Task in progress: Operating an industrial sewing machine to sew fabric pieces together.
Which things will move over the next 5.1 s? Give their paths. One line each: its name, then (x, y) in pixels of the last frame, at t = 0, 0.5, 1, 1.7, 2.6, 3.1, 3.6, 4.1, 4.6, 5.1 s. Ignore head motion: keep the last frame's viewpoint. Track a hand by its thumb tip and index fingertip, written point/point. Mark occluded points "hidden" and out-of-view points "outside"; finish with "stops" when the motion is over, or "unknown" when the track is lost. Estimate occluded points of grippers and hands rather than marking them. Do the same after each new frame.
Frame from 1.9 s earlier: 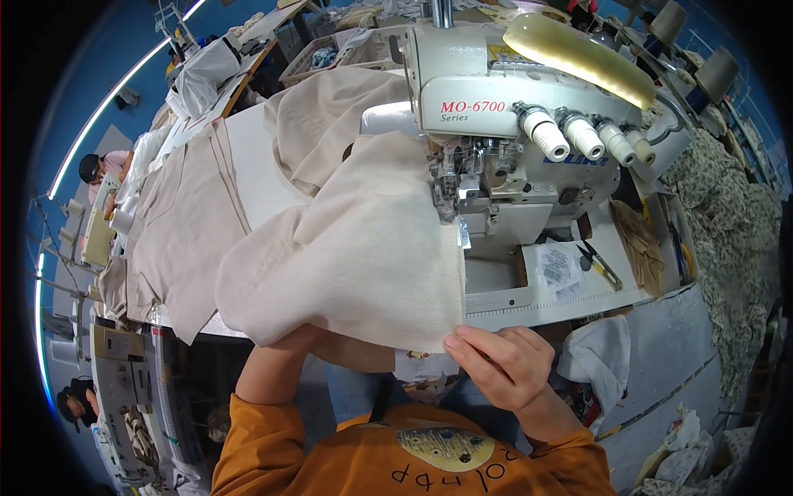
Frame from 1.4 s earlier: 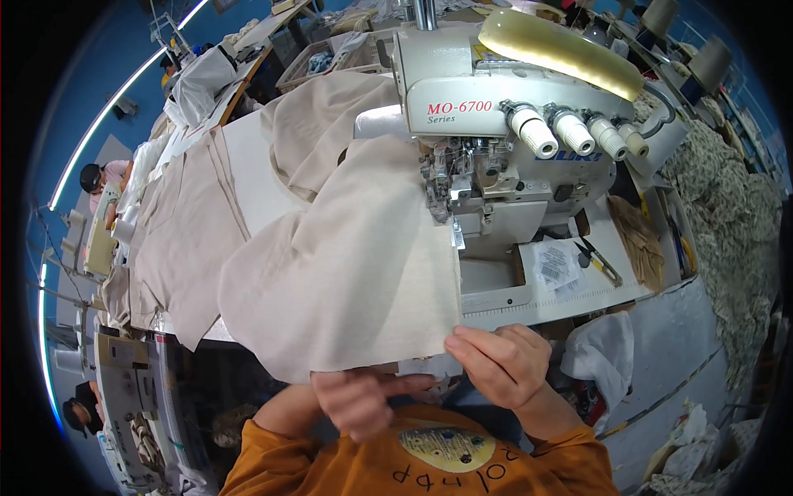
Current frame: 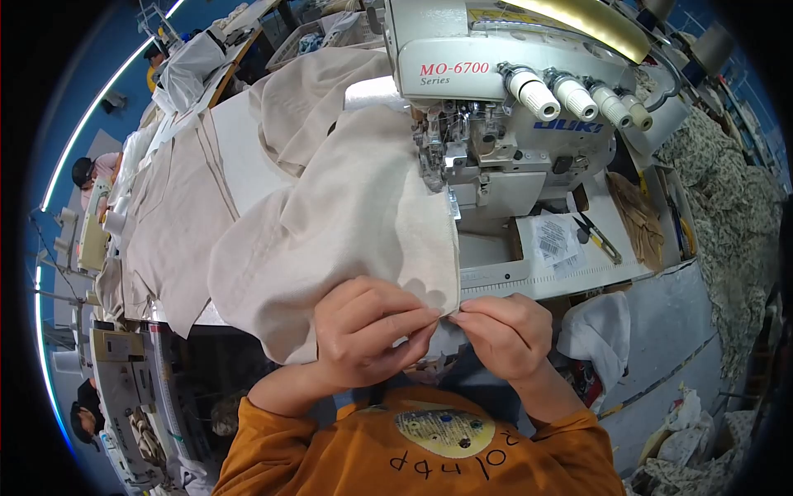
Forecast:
beige fabric garment piece: (337, 198) (337, 198) (336, 198) (335, 192) (331, 164) (319, 140) (302, 142) (346, 197) (307, 218) (264, 204)
left hand: (421, 323)/(431, 311) (417, 319)/(429, 307) (426, 320)/(439, 311) (413, 319)/(433, 296) (402, 281)/(419, 261) (393, 204)/(406, 179) (367, 192)/(367, 172) (309, 139)/(295, 111) (148, 146)/(143, 133) (353, 294)/(359, 287)
right hand: (460, 323)/(457, 311) (463, 320)/(464, 318) (457, 319)/(453, 309) (461, 316)/(455, 309) (465, 266)/(456, 254) (464, 248)/(460, 236) (384, 298)/(402, 275) (541, 292)/(543, 276) (480, 255)/(482, 241) (432, 269)/(440, 254)

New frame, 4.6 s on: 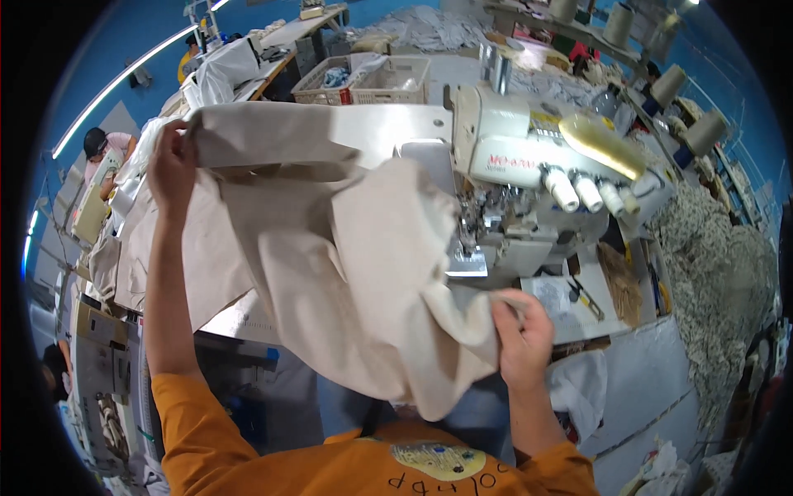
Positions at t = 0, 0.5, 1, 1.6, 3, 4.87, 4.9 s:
beige fabric garment piece: (347, 254) (319, 234) (329, 247) (340, 238) (346, 262) (310, 240) (306, 241)
left hand: (185, 139)/(183, 124) (393, 326)/(403, 320) (399, 338)/(416, 325) (443, 345)/(447, 331) (336, 124)/(348, 113) (250, 138)/(228, 135) (249, 139)/(228, 137)
right hand: (494, 304)/(495, 293) (461, 311)/(466, 300) (475, 306)/(474, 294) (467, 327)/(481, 311) (389, 378)/(398, 365) (345, 319)/(344, 311) (341, 317)/(339, 309)

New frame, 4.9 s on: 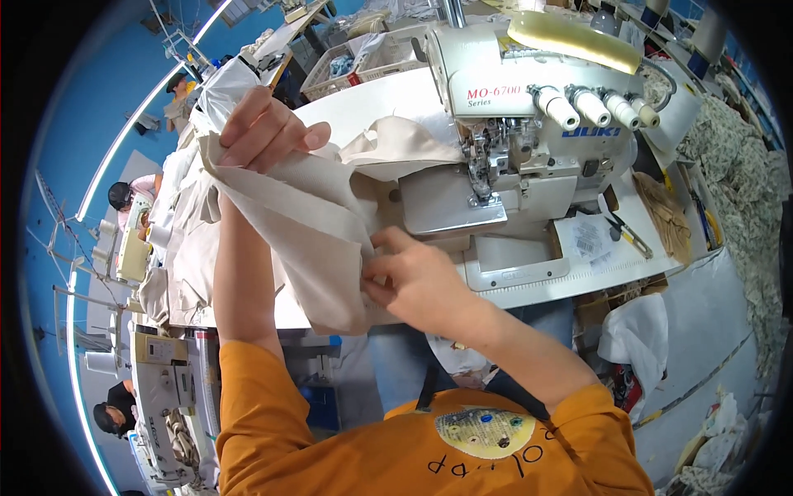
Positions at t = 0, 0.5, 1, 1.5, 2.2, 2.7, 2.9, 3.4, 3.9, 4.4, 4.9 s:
beige fabric garment piece: (313, 219) (330, 237) (349, 223) (320, 221) (364, 224) (369, 222) (370, 221) (372, 223) (360, 216) (351, 220) (360, 228)
left hand: (227, 145)/(213, 149) (258, 98)/(268, 91) (273, 106)/(280, 98) (219, 135)/(217, 139) (278, 108)/(287, 94) (280, 111)/(287, 106) (280, 112)/(285, 106) (285, 115)/(286, 106) (307, 121)/(305, 113) (327, 117)/(336, 115) (333, 118)/(347, 106)
right hand: (372, 287)/(369, 280) (424, 336)/(427, 324) (438, 311)/(439, 306) (381, 274)/(385, 266) (472, 304)/(475, 301) (485, 292)/(487, 288) (486, 294)/(491, 289) (491, 291)/(493, 287) (497, 292)/(503, 278) (498, 313)/(500, 304) (487, 343)/(489, 331)

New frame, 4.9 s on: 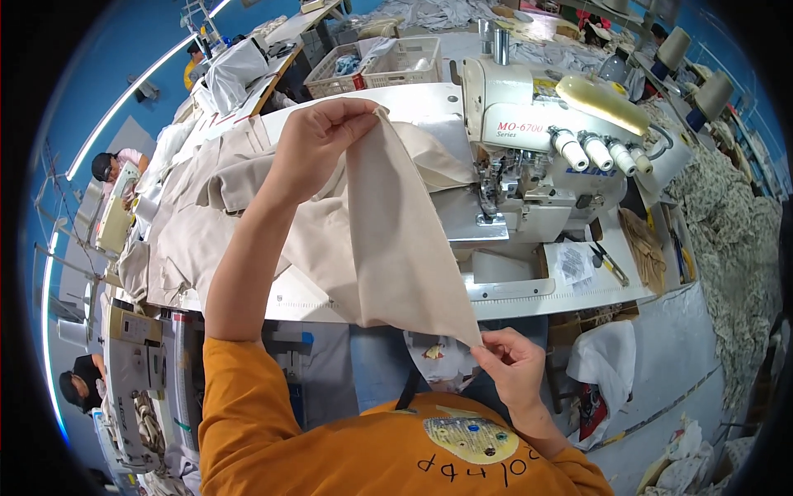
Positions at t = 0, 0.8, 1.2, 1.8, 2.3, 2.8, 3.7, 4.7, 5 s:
beige fabric garment piece: (372, 229) (402, 262) (411, 278) (413, 275) (421, 278) (414, 280) (394, 263) (409, 263) (400, 225)
left hand: (362, 120)/(376, 111) (466, 222)/(465, 216) (469, 222)/(475, 218) (469, 208)/(464, 203) (472, 205)/(466, 196) (468, 205)/(467, 199) (363, 347)/(370, 322) (437, 208)/(448, 191) (437, 158)/(441, 148)
right hand: (475, 350)/(477, 339) (465, 407)/(470, 401) (468, 415)/(472, 407) (477, 412)/(483, 407) (475, 418)/(480, 410) (476, 418)/(479, 411) (472, 410)/(473, 403) (493, 384)/(495, 378) (491, 348)/(493, 341)

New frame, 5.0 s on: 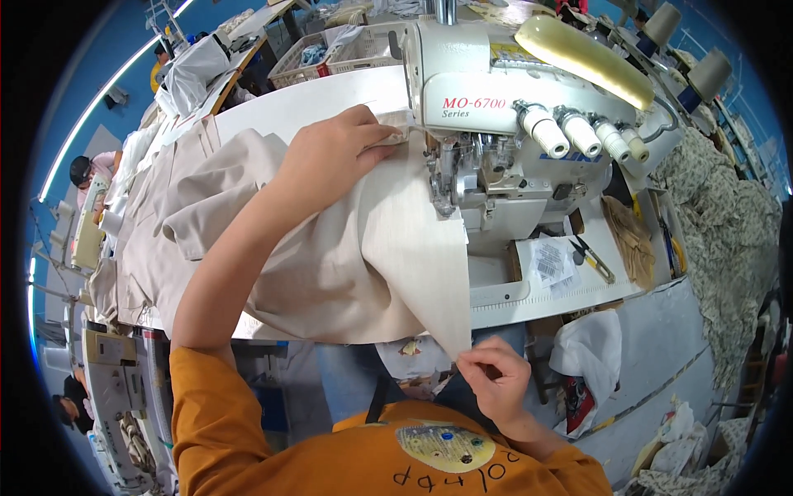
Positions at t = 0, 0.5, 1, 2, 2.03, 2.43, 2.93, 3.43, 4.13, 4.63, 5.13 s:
beige fabric garment piece: (335, 236) (325, 193) (323, 177) (273, 175) (272, 175) (295, 183) (257, 166) (217, 183) (292, 129) (288, 125) (290, 132)
flat beige fabric panel with pocket: (155, 258) (155, 258) (155, 258) (155, 258) (155, 258) (155, 258) (155, 258) (155, 258) (108, 289) (123, 266) (128, 260)
left hand: (385, 149)/(391, 137) (382, 94)/(380, 81) (410, 277)/(427, 256) (373, 212)/(393, 186) (369, 214)/(389, 187) (268, 225)/(243, 186) (288, 114)/(282, 92) (227, 287)/(224, 273) (184, 319)/(185, 310) (201, 262)/(201, 262) (199, 253)/(197, 256)
right hand: (458, 362)/(460, 355) (451, 278)/(449, 262) (453, 272)/(454, 253) (466, 302)/(468, 291) (468, 304)/(471, 294) (479, 317)/(480, 310) (428, 346)/(423, 341) (269, 306)/(246, 278) (230, 176)/(235, 151) (233, 188)/(223, 186) (237, 191)/(232, 189)

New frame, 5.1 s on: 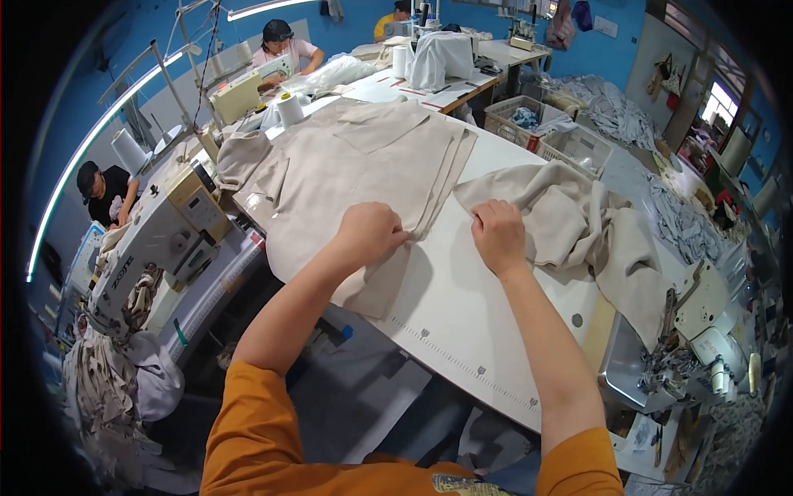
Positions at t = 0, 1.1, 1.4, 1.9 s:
left hand: (402, 236)/(393, 235) (398, 217)/(398, 219) (410, 208)/(410, 198) (387, 264)/(390, 249)
right hand: (478, 220)/(476, 215) (392, 249)/(402, 250) (418, 222)/(417, 223) (419, 217)/(412, 224)

